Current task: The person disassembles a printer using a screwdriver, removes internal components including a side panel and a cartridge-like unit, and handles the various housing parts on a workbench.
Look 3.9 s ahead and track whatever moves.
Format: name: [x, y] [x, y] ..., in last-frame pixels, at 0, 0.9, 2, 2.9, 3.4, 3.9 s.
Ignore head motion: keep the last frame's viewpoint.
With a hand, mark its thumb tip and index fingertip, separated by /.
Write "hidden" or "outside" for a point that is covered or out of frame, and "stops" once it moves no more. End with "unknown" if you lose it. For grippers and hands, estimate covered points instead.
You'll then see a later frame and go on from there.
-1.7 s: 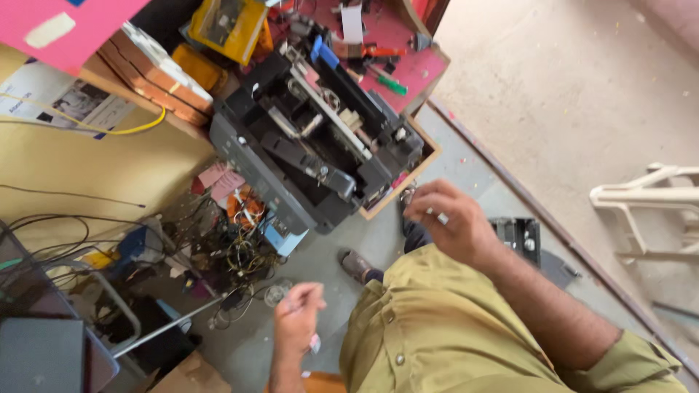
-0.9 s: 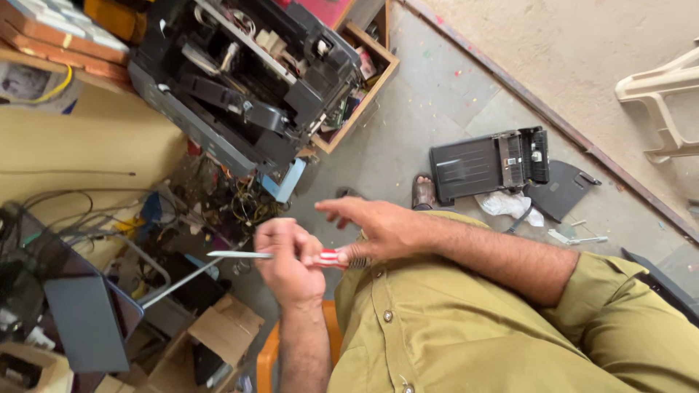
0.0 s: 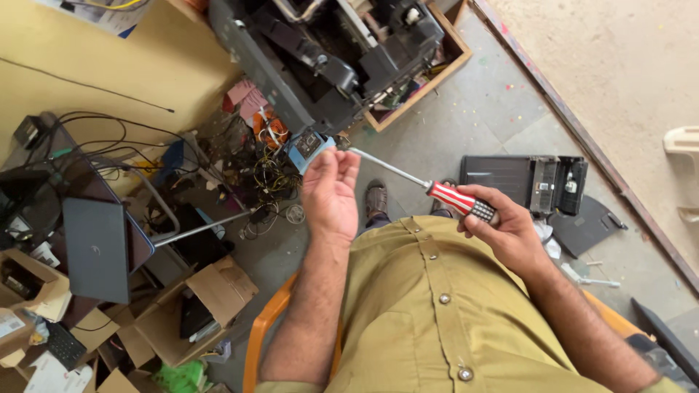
screwdriver with stars-and-stripes handle: [428, 187] [410, 196] [400, 207] [449, 212] [442, 197] [428, 185]
left hand: [329, 158]/[333, 154] [327, 157]/[327, 151] [325, 169]/[325, 164] [406, 150]/[411, 150] [412, 140]/[415, 141] [390, 133]/[397, 133]
right hand: [466, 220]/[461, 191] [437, 238]/[443, 210] [435, 240]/[434, 213] [466, 248]/[475, 230] [458, 226]/[463, 213] [444, 212]/[446, 200]

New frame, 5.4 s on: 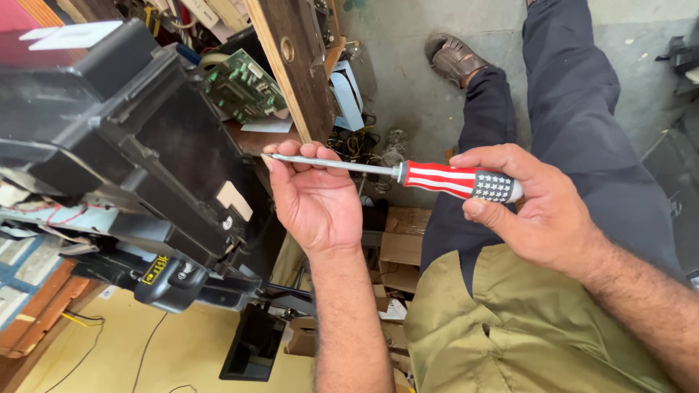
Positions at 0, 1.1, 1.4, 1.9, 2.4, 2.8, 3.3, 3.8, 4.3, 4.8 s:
screwdriver with stars-and-stripes handle: [400, 172] [394, 137] [357, 132] [354, 131] [350, 141] [342, 137] [339, 129] [326, 120] [403, 125] [381, 143]
black partly disassembled printer: [120, 169] [120, 169] [120, 169] [120, 169] [120, 169] [120, 169] [120, 169] [126, 176] [119, 185] [85, 185]
small screw: [265, 155] [264, 123] [218, 124] [218, 125] [220, 128] [218, 126] [213, 124] hidden hidden hidden
left hand: [268, 162]/[273, 150] [267, 134]/[272, 121] [229, 139]/[234, 139] [226, 138]/[229, 132] [229, 142]/[231, 132] [230, 143]/[230, 129] [292, 220]/[283, 207] [53, 241]/[53, 239] [52, 237]/outside [1, 233]/outside
right hand: [468, 205]/[462, 165] [464, 166]/[456, 122] [428, 164]/[425, 118] [423, 161]/[420, 115] [412, 168]/[406, 130] [413, 166]/[399, 126] [417, 160]/[395, 131] [410, 119]/[416, 77] [443, 150]/[442, 117] [436, 157]/[411, 110]

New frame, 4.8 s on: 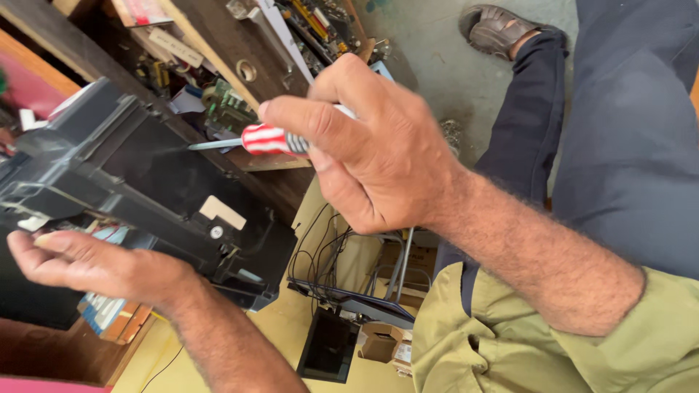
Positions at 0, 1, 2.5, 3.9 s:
screwdriver with stars-and-stripes handle: [248, 140] [274, 138] [284, 126] [257, 136]
left hand: [51, 245]/[25, 230] [63, 240]/[30, 230] [55, 242]/[13, 229] [80, 233]/[28, 230]
right hand: [320, 146]/[281, 102] [340, 156]/[313, 83] [339, 157]/[314, 97] [314, 138]/[319, 100]

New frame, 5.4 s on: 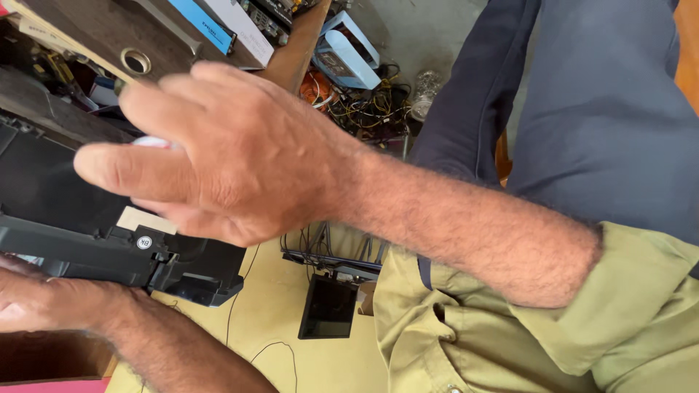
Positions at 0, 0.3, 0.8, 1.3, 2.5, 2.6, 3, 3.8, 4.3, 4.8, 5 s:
screwdriver with stars-and-stripes handle: [151, 143] [140, 149] [142, 147] [137, 146] hidden hidden hidden hidden outside outside outside
black partly disassembled printer: [87, 229] [86, 219] [80, 220] [83, 230] [100, 228] [99, 230] stops
left hand: outside/[21, 243] outside outside outside outside outside outside [380, 241]/[391, 235] [380, 246]/[396, 234] [449, 240]/[474, 223] [458, 235]/[486, 218]
right hand: [171, 196]/[122, 148] [179, 186]/[150, 128] [159, 153]/[161, 132] [162, 165]/[157, 119] unknown

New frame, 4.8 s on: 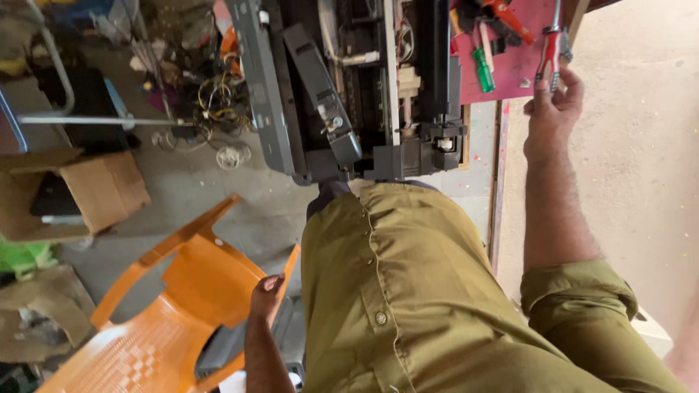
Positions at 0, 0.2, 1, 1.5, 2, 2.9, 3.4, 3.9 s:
screwdriver with stars-and-stripes handle: [553, 33] [554, 25] [539, 15] [535, 23] stops
black partly disassembled printer: [349, 76] [349, 76] [349, 76] [349, 76] [349, 76] [351, 83] [354, 92] [357, 80]
left hand: [283, 271]/[280, 271] [288, 273]/[284, 275] [269, 261]/[264, 262] [267, 254]/[262, 254] [278, 222]/[268, 205] [320, 181]/[303, 150] [336, 196]/[314, 160] [330, 183]/[308, 166]
right hand: [541, 78]/[557, 67] [544, 70]/[561, 59] [526, 65]/[554, 37] [540, 74]/[588, 41] [517, 139]/[522, 128] [477, 169]/[476, 150] [464, 155]/[460, 143] [467, 159]/[469, 144]

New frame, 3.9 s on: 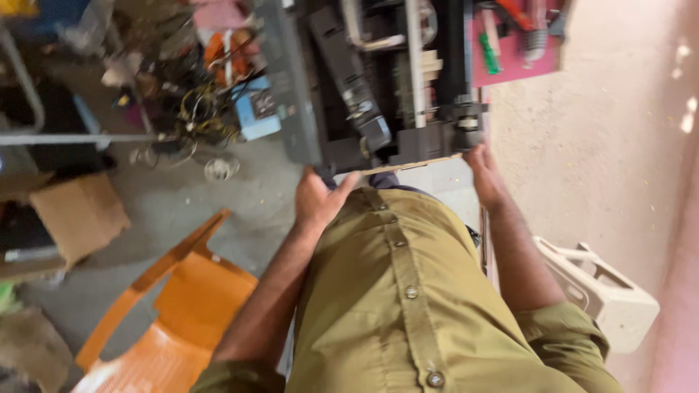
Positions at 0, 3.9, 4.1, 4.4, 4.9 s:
screwdriver with stars-and-stripes handle: [537, 9] hidden hidden outside [573, 37]
black partly disassembled printer: [371, 71] [367, 54] stops
right hand: [479, 143]/[475, 131] outside outside outside [550, 27]/[550, 32]

